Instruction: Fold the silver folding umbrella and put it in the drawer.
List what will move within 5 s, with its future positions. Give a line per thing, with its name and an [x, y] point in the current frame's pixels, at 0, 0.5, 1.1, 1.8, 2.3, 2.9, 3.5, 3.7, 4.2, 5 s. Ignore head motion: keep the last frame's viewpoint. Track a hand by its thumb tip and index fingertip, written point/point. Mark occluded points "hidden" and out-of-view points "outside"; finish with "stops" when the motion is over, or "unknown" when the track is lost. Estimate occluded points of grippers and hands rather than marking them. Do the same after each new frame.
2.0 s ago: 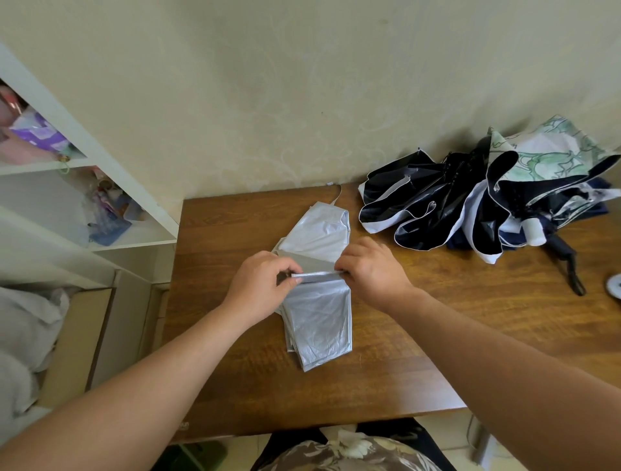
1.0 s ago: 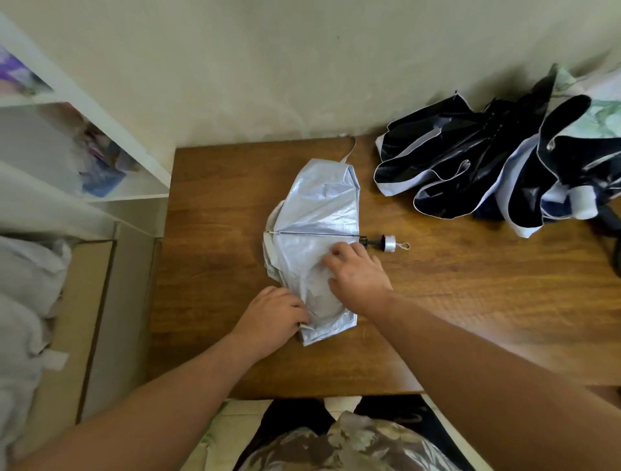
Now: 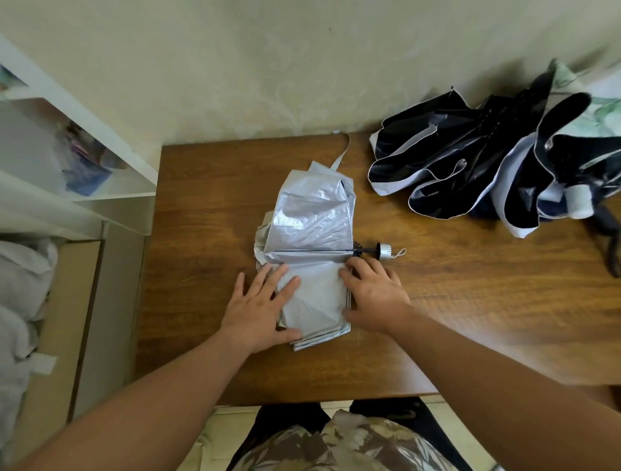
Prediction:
left hand: [304, 331]/[298, 273] [305, 338]/[299, 273] [318, 176]/[307, 137] [312, 234]/[315, 214] [311, 241]/[315, 224] [314, 247]/[313, 236] [304, 251]/[302, 240] [307, 254]/[304, 236] [299, 252]/[300, 244] [293, 287]/[308, 265]
right hand: [343, 311]/[342, 270] [334, 324]/[351, 266] [334, 325]/[349, 266] [352, 254]/[351, 231] [346, 250]/[351, 213] [342, 256]/[345, 223] [338, 258]/[354, 257] [346, 254]/[356, 248] [356, 248]/[347, 242] [347, 280]/[341, 278]

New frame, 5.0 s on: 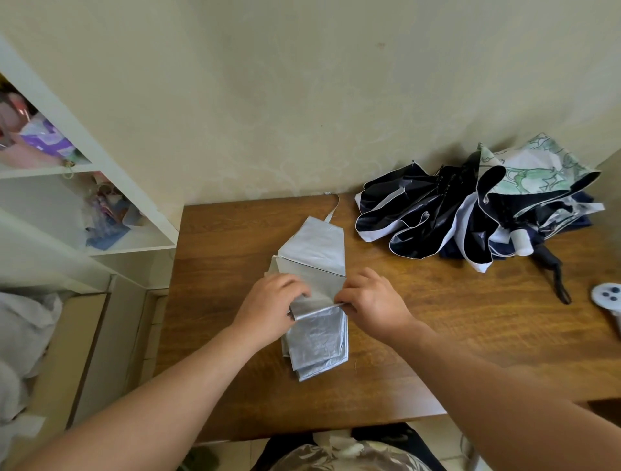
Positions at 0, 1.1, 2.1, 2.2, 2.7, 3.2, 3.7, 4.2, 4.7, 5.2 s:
silver folding umbrella: [316, 289] [308, 293] [310, 297] [309, 296] [310, 297] [314, 296] [316, 296] [318, 298] [316, 317] [319, 323]
left hand: [299, 314]/[311, 295] [300, 359]/[309, 355] [319, 363]/[307, 310] [320, 364]/[308, 309] [269, 319]/[269, 315] [307, 255]/[299, 231] [311, 247]/[285, 225] [314, 269]/[312, 238] [303, 299]/[309, 271] [316, 307]/[312, 285]
right hand: [343, 307]/[338, 305] [329, 327]/[324, 298] [324, 333]/[330, 311] [317, 337]/[315, 312] [331, 360]/[340, 301] [332, 360]/[340, 301] [334, 361]/[338, 301] [348, 296]/[349, 287] [348, 294]/[349, 263] [339, 296]/[335, 280]

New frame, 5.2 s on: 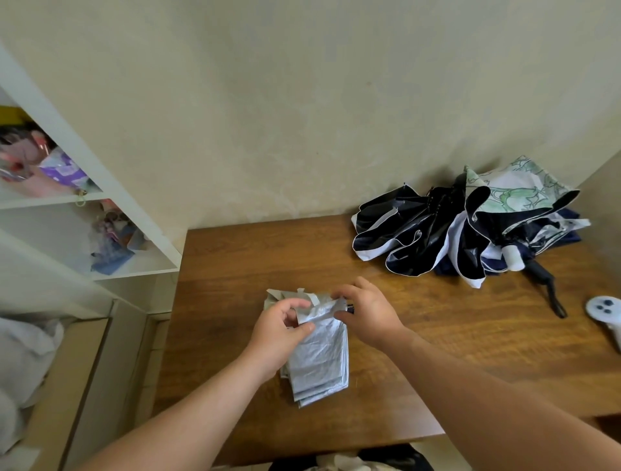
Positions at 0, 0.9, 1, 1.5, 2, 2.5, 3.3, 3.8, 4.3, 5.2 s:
left hand: [315, 324]/[311, 303] [305, 330]/[303, 321] [307, 332]/[303, 318] [301, 348]/[302, 342] [300, 377]/[298, 381] [301, 385]/[305, 383] [309, 363]/[303, 361] [320, 360]/[319, 373] [311, 426]/[312, 423] [321, 378]/[322, 339]
right hand: [337, 313]/[333, 298] [334, 334]/[331, 318] [336, 340]/[338, 327] [339, 353]/[335, 340] [343, 375]/[334, 374] [334, 339]/[328, 334] [330, 383]/[326, 329] [329, 384]/[330, 332] [330, 383]/[325, 338] [330, 329]/[326, 319]

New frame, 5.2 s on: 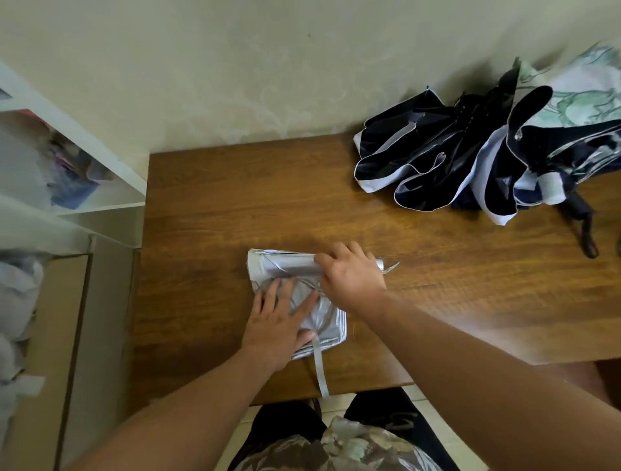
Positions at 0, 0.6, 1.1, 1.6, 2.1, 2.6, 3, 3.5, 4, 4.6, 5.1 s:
silver folding umbrella: [306, 284] [303, 291] [316, 302] [292, 254] [265, 219] [258, 184] [257, 190] [262, 212] [251, 192] [255, 189] [260, 173]
left hand: [315, 325]/[316, 284] [296, 364]/[298, 337] [319, 286]/[304, 276] [280, 256]/[268, 238] [210, 223]/[217, 206] [193, 197]/[203, 188] [192, 206]/[205, 189] [251, 248]/[256, 143] [202, 189]/[197, 174] [195, 179]/[210, 170] [185, 196]/[207, 172]
right hand: [325, 274]/[321, 262] [324, 278]/[332, 256] [335, 288]/[334, 271] [299, 257]/[314, 226] [298, 240]/[307, 206] [295, 192]/[304, 163] [314, 196]/[317, 165] [324, 210]/[315, 195] [324, 210]/[304, 195] [276, 186]/[285, 152] [334, 180]/[335, 166]

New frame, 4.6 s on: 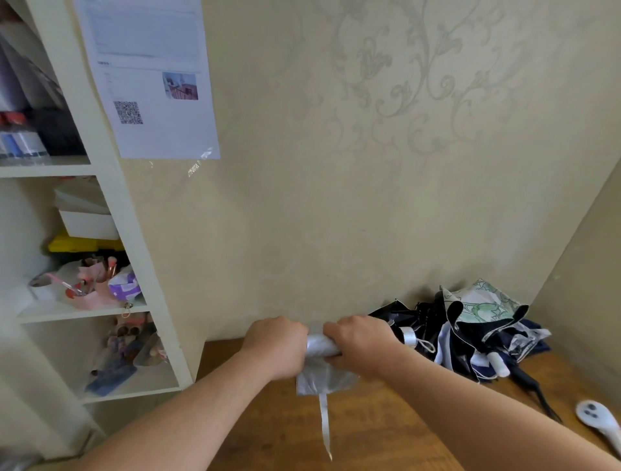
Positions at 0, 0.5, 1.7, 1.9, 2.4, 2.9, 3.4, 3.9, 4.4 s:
silver folding umbrella: [319, 352] [323, 343] [313, 348] [319, 348] [322, 352] [315, 348] [315, 345] [320, 376] [325, 307]
left hand: [292, 346]/[296, 343] [288, 354]/[299, 342] [297, 347]/[289, 344] [296, 364]/[286, 361] [321, 366]/[318, 334] [289, 343]/[284, 334] [301, 351]/[293, 345] [306, 399]/[293, 384] [322, 318]/[307, 304]
right hand: [330, 350]/[334, 333] [357, 347]/[357, 340] [330, 350]/[332, 333] [359, 371]/[357, 347] [345, 354]/[346, 347] [334, 364]/[346, 356] [328, 352]/[332, 336] [346, 381]/[348, 374] [342, 323]/[352, 318]

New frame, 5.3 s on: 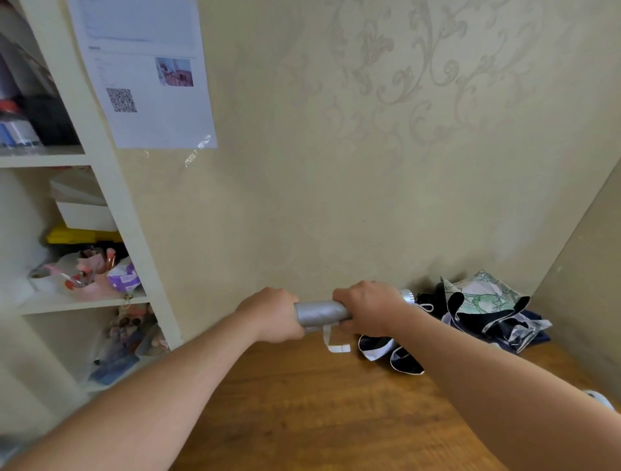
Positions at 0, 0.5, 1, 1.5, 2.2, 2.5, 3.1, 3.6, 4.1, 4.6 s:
silver folding umbrella: [321, 314] [320, 328] [320, 327] [321, 323] [325, 325] [328, 334] [322, 320] [323, 321] [335, 295] [336, 288]
left hand: [303, 332]/[294, 325] [330, 330]/[325, 294] [303, 332]/[299, 320] [305, 341]/[300, 333] [311, 328]/[314, 316] [311, 334]/[310, 321] [305, 329]/[304, 312] [303, 325]/[303, 318] [316, 338]/[312, 316] [324, 323]/[328, 323]
right hand: [340, 320]/[342, 307] [340, 337]/[343, 329] [339, 348]/[338, 341] [343, 334]/[343, 318] [337, 335]/[344, 331] [343, 352]/[344, 348] [338, 323]/[348, 320] [340, 324]/[341, 311] [350, 299]/[350, 290] [353, 293]/[356, 286]

